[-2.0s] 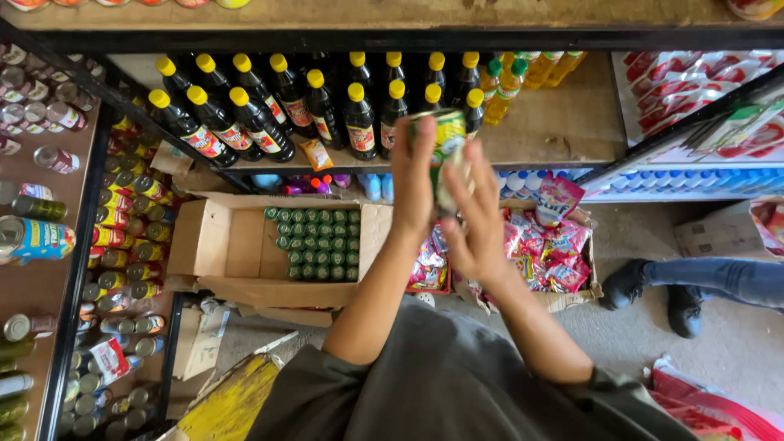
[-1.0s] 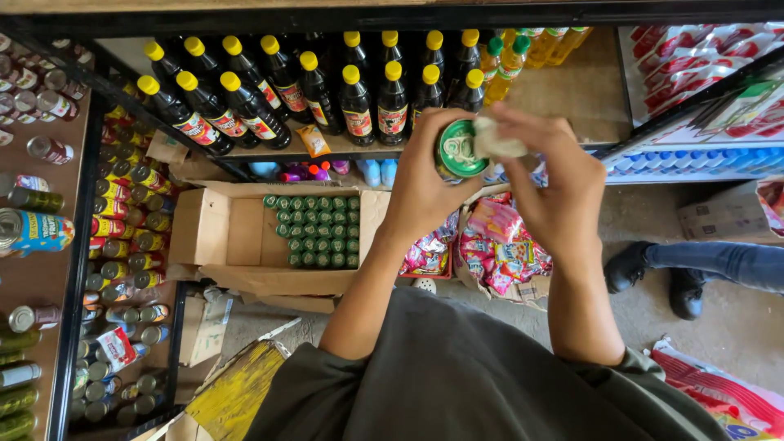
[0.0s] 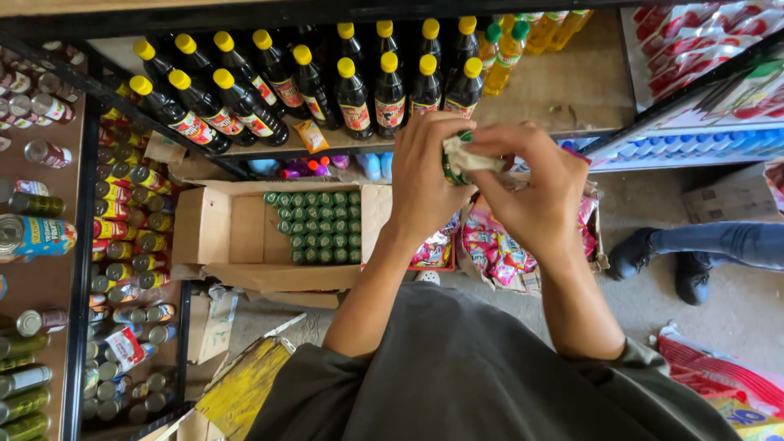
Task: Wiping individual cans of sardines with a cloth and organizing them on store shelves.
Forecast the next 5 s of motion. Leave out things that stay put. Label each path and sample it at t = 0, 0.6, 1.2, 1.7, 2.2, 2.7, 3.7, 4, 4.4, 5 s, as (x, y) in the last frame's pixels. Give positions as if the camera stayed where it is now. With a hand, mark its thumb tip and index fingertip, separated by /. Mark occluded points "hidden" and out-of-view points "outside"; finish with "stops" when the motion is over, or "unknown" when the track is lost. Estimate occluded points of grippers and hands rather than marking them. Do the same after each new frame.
green sardine can: (457, 159) (453, 145) (450, 150) (459, 161) (454, 150) (449, 142) (448, 136) (452, 153) (445, 147) (429, 138)
small white cloth: (472, 157) (472, 170) (467, 179) (465, 153) (462, 151) (468, 148) (448, 166) (470, 141) (459, 163) (473, 163)
left hand: (475, 160)/(473, 124) (466, 145)/(466, 116) (473, 147)/(458, 118) (476, 150)/(466, 133) (477, 141)/(465, 117) (472, 138)/(458, 109) (469, 144)/(458, 114) (473, 150)/(462, 122) (466, 138)/(452, 118) (469, 148)/(439, 109)
right hand: (464, 153)/(474, 137) (472, 169)/(475, 151) (474, 172)/(470, 165) (460, 140)/(468, 137) (466, 135)/(463, 137) (462, 131)/(464, 129) (441, 154)/(440, 148) (466, 131)/(469, 129) (455, 152)/(459, 148) (479, 154)/(482, 148)

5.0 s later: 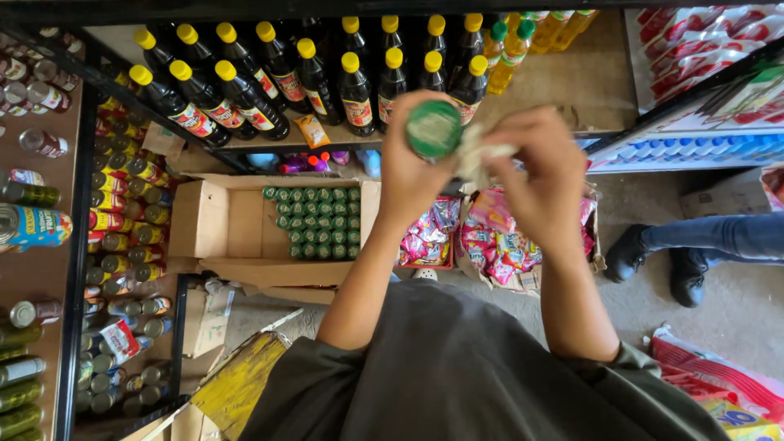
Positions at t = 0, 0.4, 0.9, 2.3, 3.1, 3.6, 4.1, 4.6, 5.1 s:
green sardine can: (434, 130) (430, 144) (402, 132) (363, 116) (355, 109) (362, 101) (364, 108) (359, 107) (360, 98)
small white cloth: (478, 157) (442, 148) (416, 132) (328, 100) (346, 99) (314, 97) (328, 96) (333, 103) (309, 107)
left hand: (473, 142)/(446, 101) (401, 114)/(438, 123) (382, 103)/(409, 110) (337, 86)/(366, 97) (328, 77)/(363, 87) (335, 74)/(371, 86) (339, 76)/(374, 87) (334, 72)/(367, 81) (337, 67)/(372, 81)
right hand: (484, 148)/(487, 142) (439, 166)/(432, 162) (397, 149)/(400, 134) (335, 100)/(323, 110) (343, 104)/(329, 115) (330, 98)/(315, 108) (336, 103)/(320, 111) (342, 102)/(327, 113) (326, 114)/(310, 124)

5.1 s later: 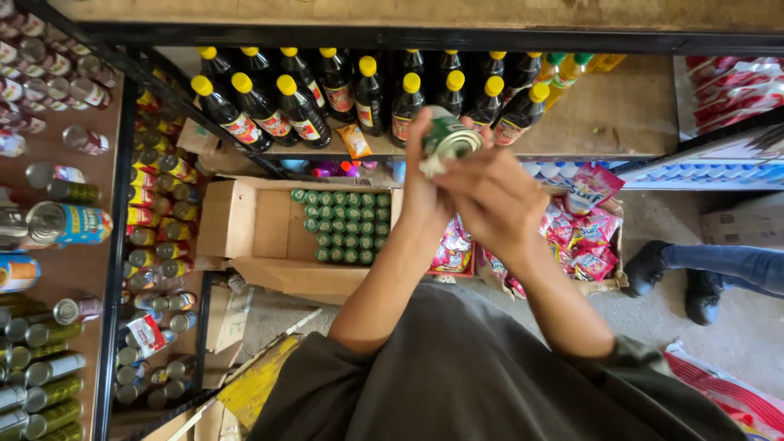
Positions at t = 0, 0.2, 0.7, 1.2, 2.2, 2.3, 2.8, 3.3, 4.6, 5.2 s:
green sardine can: (450, 140) (443, 153) (443, 146) (444, 148) outside outside outside hidden hidden hidden
small white cloth: (434, 165) (453, 146) (454, 151) (459, 147) hidden hidden hidden (382, 133) (327, 207) (292, 194)
left hand: (431, 110)/(459, 122) (427, 123)/(448, 131) (421, 115)/(450, 123) (425, 115)/(449, 125) outside outside (451, 16)/outside (395, 153)/(386, 146) (306, 263)/(301, 254) (281, 217)/(264, 201)
right hand: (448, 172)/(435, 183) (464, 149)/(452, 159) (456, 154)/(448, 166) (464, 152)/(456, 163) outside outside outside (390, 130)/(368, 124) (328, 207)/(323, 205) (301, 201)/(289, 197)

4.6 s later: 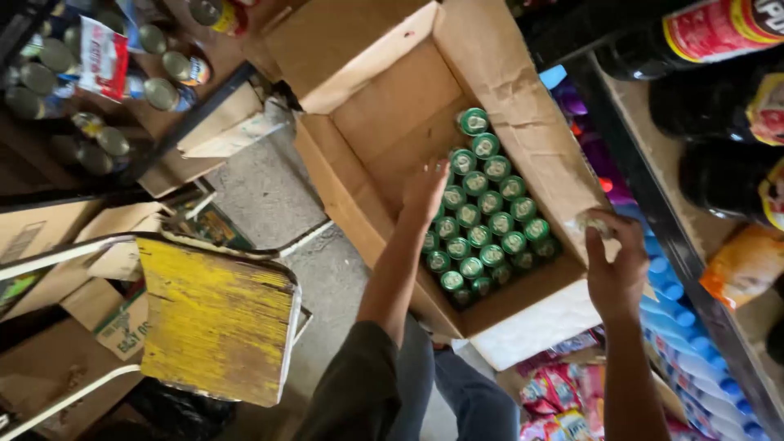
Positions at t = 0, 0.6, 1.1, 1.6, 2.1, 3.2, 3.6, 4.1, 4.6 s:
small white cloth: (593, 225) (735, 309) hidden hidden hidden hidden hidden hidden hidden
green sardine can: hidden (626, 265) outside hidden hidden hidden hidden hidden hidden
left hand: (437, 179)/(445, 164) (614, 271)/(635, 202) outside unknown
right hand: (595, 229)/(591, 215) (717, 336)/(728, 316) unknown

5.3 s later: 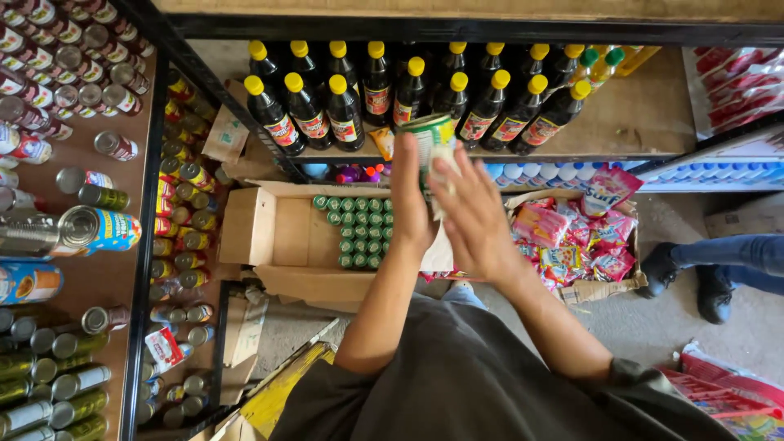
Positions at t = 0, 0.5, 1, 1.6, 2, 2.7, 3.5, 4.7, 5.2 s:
small white cloth: (446, 169) (443, 171) (438, 165) (444, 133) (418, 155) (448, 166) (472, 152) (453, 150) (458, 140)
green sardine can: (431, 149) (442, 152) (430, 149) (435, 165) (414, 161) (445, 160) (452, 167) (442, 170) (444, 172)
left hand: (412, 139)/(428, 119) (413, 145)/(434, 136) (411, 134)/(427, 132) (420, 133)/(435, 121) (390, 138)/(399, 117) (416, 139)/(430, 121) (434, 148)/(450, 126) (430, 140)/(442, 124) (434, 137)/(445, 118)
right hand: (449, 221)/(429, 178) (459, 196)/(438, 187) (457, 197)/(432, 188) (447, 154)/(436, 143) (416, 159)/(411, 144) (446, 162)/(441, 148) (462, 153)/(473, 138) (451, 152)/(453, 139) (447, 145)/(449, 130)

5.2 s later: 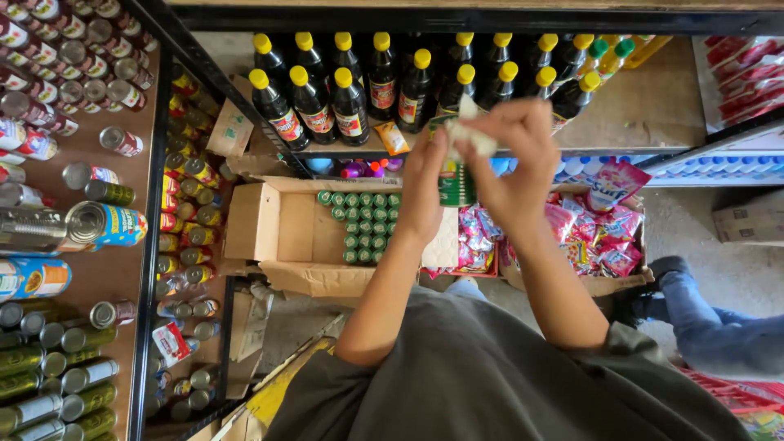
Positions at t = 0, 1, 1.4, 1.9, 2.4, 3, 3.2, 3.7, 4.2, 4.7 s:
small white cloth: (470, 132) (449, 180) (446, 185) (455, 166) (462, 140) (467, 177) (495, 123) (466, 164) (457, 190) (477, 176)
green sardine can: (454, 165) (437, 142) (436, 144) (442, 151) (449, 159) (459, 138) (476, 156) (456, 157) (451, 147) (463, 161)
left hand: (445, 130)/(455, 111) (415, 129)/(431, 125) (417, 127)/(442, 117) (426, 131)/(438, 121) (432, 134)/(451, 120) (442, 119)/(453, 104) (469, 126)/(481, 100) (434, 134)/(457, 127) (431, 127)/(445, 115) (447, 141)/(459, 135)
right hand: (459, 138)/(461, 123) (438, 180)/(443, 167) (434, 187)/(438, 171) (449, 164)/(452, 148) (451, 148)/(459, 135) (455, 177)/(464, 165) (480, 127)/(491, 111) (457, 161)/(461, 147) (444, 194)/(449, 180) (470, 179)/(476, 164)

